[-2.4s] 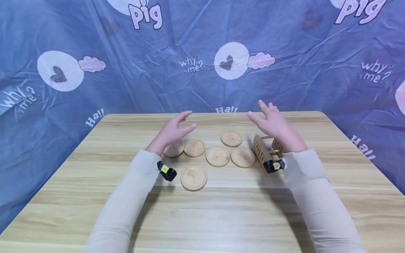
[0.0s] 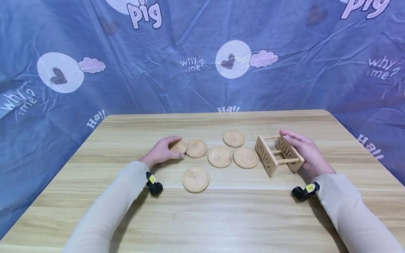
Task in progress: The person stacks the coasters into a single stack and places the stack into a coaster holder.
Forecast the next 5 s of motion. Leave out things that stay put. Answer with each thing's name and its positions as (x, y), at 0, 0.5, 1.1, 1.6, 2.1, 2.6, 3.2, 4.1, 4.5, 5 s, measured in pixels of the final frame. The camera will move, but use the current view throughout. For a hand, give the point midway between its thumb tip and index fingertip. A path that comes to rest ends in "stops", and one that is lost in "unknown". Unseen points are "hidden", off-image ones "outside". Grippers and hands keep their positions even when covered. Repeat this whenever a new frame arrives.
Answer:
round wooden coaster: (177, 148) (181, 143) (192, 144) (197, 145) stops
left hand: (186, 147) (190, 142) (200, 143) (204, 145) (205, 145) (207, 145) (206, 145) (199, 141) (195, 149) (199, 168)

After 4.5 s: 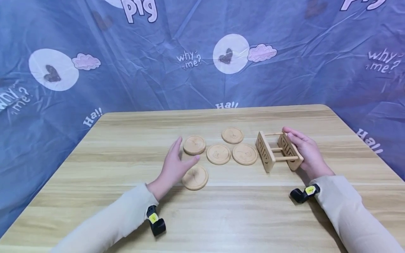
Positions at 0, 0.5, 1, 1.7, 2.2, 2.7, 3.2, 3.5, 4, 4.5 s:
round wooden coaster: (195, 177) (195, 177) (196, 176) (196, 175) (195, 175) (196, 164) (195, 152) (196, 147) (195, 141) (195, 141)
left hand: (193, 147) (197, 166) (203, 172) (203, 174) (203, 174) (203, 162) (202, 150) (203, 145) (202, 138) (201, 138)

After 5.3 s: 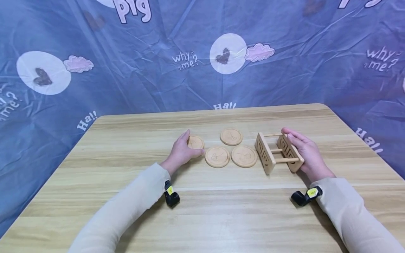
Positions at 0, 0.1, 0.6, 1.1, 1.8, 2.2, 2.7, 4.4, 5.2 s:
round wooden coaster: (217, 157) (217, 157) (217, 157) (220, 156) (222, 160) (223, 161) (222, 160) (192, 141) (194, 142)
left hand: (200, 140) (201, 138) (226, 151) (231, 155) (234, 161) (234, 161) (234, 160) (200, 137) (203, 140)

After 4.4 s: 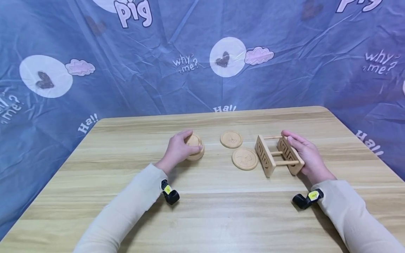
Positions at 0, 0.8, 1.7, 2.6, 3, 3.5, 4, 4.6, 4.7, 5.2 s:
left hand: (200, 139) (203, 142) (204, 141) (246, 153) (250, 153) (254, 157) (256, 160) (255, 161) (255, 161) (250, 161)

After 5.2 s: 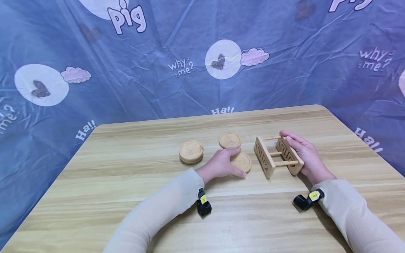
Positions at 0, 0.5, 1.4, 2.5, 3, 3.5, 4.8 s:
round wooden coaster: (240, 163) (234, 161) (216, 150) (190, 148) stops
left hand: (248, 162) (242, 161) (224, 149) (195, 146) (196, 146) (197, 146) (238, 143)

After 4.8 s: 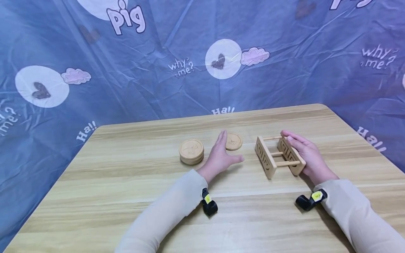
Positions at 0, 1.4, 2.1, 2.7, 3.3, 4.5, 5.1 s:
round wooden coaster: (232, 141) (232, 140) (230, 141) (230, 141) (232, 142) (223, 150) (209, 142)
left hand: (238, 143) (236, 139) (235, 139) (235, 137) (237, 139) (228, 147) (212, 141)

